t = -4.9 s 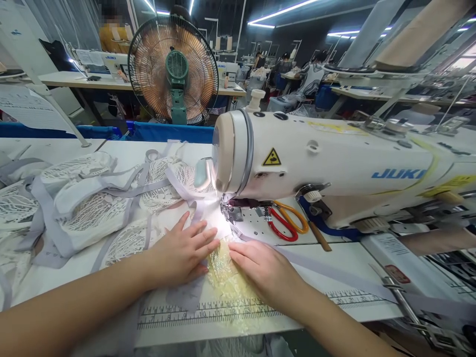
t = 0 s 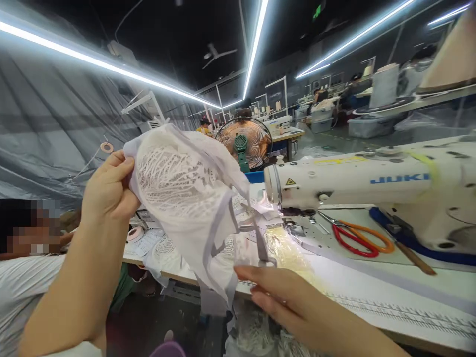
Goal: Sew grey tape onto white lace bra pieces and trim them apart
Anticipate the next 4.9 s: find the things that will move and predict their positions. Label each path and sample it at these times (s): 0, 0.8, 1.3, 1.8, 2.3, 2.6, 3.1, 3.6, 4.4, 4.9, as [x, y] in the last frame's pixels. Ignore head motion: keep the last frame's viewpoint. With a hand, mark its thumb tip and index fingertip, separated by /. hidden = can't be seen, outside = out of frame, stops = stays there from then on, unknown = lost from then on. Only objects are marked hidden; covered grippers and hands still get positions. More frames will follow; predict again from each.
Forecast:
white lace bra piece with grey straps: [190, 198] [244, 256] [251, 272] [255, 299] [252, 309] [259, 316] [275, 332] [284, 323] [271, 303] [256, 307]
left hand: [135, 161]/[133, 151] [211, 236]/[209, 220] [218, 252]/[211, 244] [262, 266]/[262, 260] [259, 281]/[258, 284] [267, 290]/[269, 305] [269, 305]/[269, 321] [267, 288]/[265, 297] [255, 264]/[250, 258] [241, 262]/[241, 252]
right hand: [257, 284]/[240, 264] [273, 250]/[263, 262] [272, 266]/[260, 241] [268, 277]/[265, 271] [271, 302]/[276, 305] [279, 313]/[284, 314] [285, 284]/[285, 282] [276, 268]/[279, 272] [281, 316]/[282, 298] [286, 325]/[283, 326]

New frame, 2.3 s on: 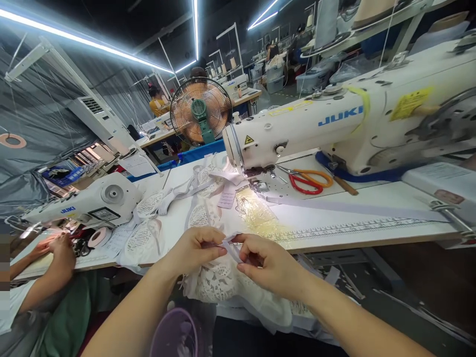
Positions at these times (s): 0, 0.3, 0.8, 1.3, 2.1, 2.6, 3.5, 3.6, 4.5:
white lace bra piece with grey straps: [225, 280] [232, 284] [247, 295] [254, 282] [242, 266] [228, 278] [242, 284] [242, 284] [241, 301]
left hand: [229, 251]/[229, 254] [236, 258]/[241, 269] [238, 273]/[241, 285] [237, 255]/[236, 263] [223, 236]/[218, 232] [208, 240]/[206, 230] [205, 244]/[200, 244] [205, 244]/[200, 244] [214, 251]/[214, 250]
right hand: [242, 265]/[246, 266] [250, 273]/[254, 273] [251, 247]/[251, 245] [243, 234]/[245, 237] [253, 274]/[252, 257] [257, 280]/[255, 282] [267, 275]/[260, 265] [268, 275]/[258, 268] [279, 285]/[278, 286]

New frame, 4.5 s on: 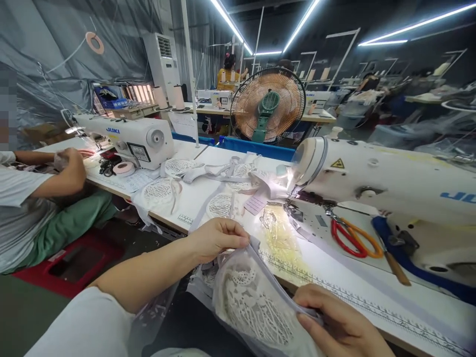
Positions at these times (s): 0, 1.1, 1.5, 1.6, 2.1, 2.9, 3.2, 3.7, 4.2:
white lace bra piece with grey straps: [254, 302] [253, 293] [248, 286] [249, 286] [254, 286] [254, 244] [249, 240] [252, 243] [248, 244]
left hand: [253, 244]/[245, 242] [256, 232]/[257, 230] [250, 243]/[250, 227] [248, 240]/[248, 221] [240, 231]/[238, 227] [244, 186]/[239, 181] [245, 190]/[242, 184] [262, 220]/[259, 223] [248, 219]/[241, 219]
right hand: [298, 313]/[292, 312] [301, 294]/[295, 290] [292, 290]/[288, 289] [289, 288]/[286, 288] [284, 300]/[268, 279] [316, 268]/[314, 274] [317, 260]/[311, 264] [322, 264]/[312, 262] [302, 279]/[308, 287]

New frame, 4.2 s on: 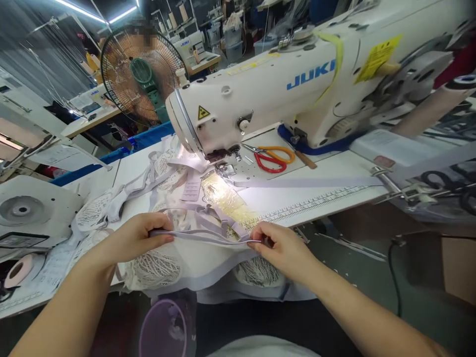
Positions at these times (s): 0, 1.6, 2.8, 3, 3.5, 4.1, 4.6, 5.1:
white lace bra piece with grey straps: [190, 262] [236, 315] [212, 328] outside outside [191, 231] [213, 229] [208, 231]
left hand: [174, 237]/[170, 241] [173, 305]/[177, 300] [186, 298]/[188, 293] [208, 322]/[211, 309] [116, 351]/[168, 321] [140, 192]/[146, 192] [212, 225]/[214, 202] [210, 219]/[210, 200]

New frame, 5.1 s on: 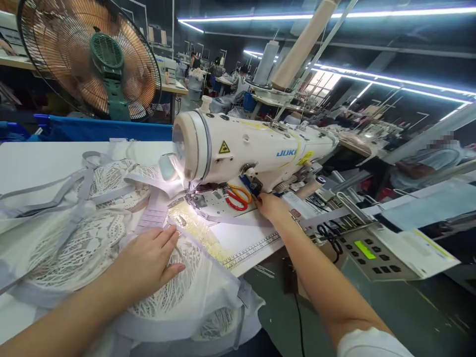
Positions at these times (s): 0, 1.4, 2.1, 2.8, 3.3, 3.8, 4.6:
white lace bra piece with grey straps: [175, 283] [166, 292] [176, 308] [177, 311] stops
small metal blade: hidden [187, 248] [170, 238] [168, 243] [167, 241] [176, 244] [180, 249]
left hand: [181, 264]/[179, 237] [179, 264]/[177, 242] [176, 291]/[173, 254] [177, 292]/[170, 253] [176, 292]/[171, 253] [176, 293]/[172, 254] [179, 300]/[178, 253]
right hand: [256, 201]/[258, 201] [190, 262]/[192, 265] [178, 242]/[172, 243] [175, 246]/[177, 251] [173, 244]/[171, 248] [187, 247]/[185, 255] [190, 253]/[189, 260]

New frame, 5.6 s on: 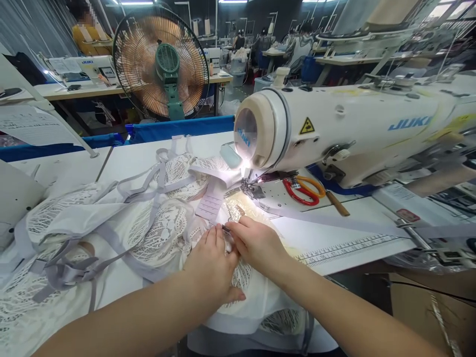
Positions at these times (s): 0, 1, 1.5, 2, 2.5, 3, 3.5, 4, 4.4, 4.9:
white lace bra piece with grey straps: [242, 286] [243, 284] [243, 282] [245, 280] [240, 276] [241, 277] [241, 276] [242, 272] [231, 265] [207, 248]
small metal blade: [225, 228] [230, 230] [246, 237] [264, 247] [239, 233] [233, 234] [234, 233] [260, 239] [267, 268] [324, 267]
left hand: [244, 297]/[235, 244] [242, 297]/[236, 244] [241, 298]/[240, 241] [248, 301]/[238, 241] [238, 281]/[236, 237] [238, 283]/[236, 239] [238, 285]/[238, 241] [234, 282]/[237, 241] [221, 259]/[234, 233] [211, 273]/[224, 257]
right hand: [235, 233]/[228, 233] [241, 237]/[235, 236] [258, 242]/[250, 243] [272, 251]/[269, 259] [249, 238]/[247, 245] [245, 240]/[243, 244] [247, 238]/[242, 240] [270, 246]/[266, 253] [278, 281]/[266, 272] [331, 277]/[323, 281]

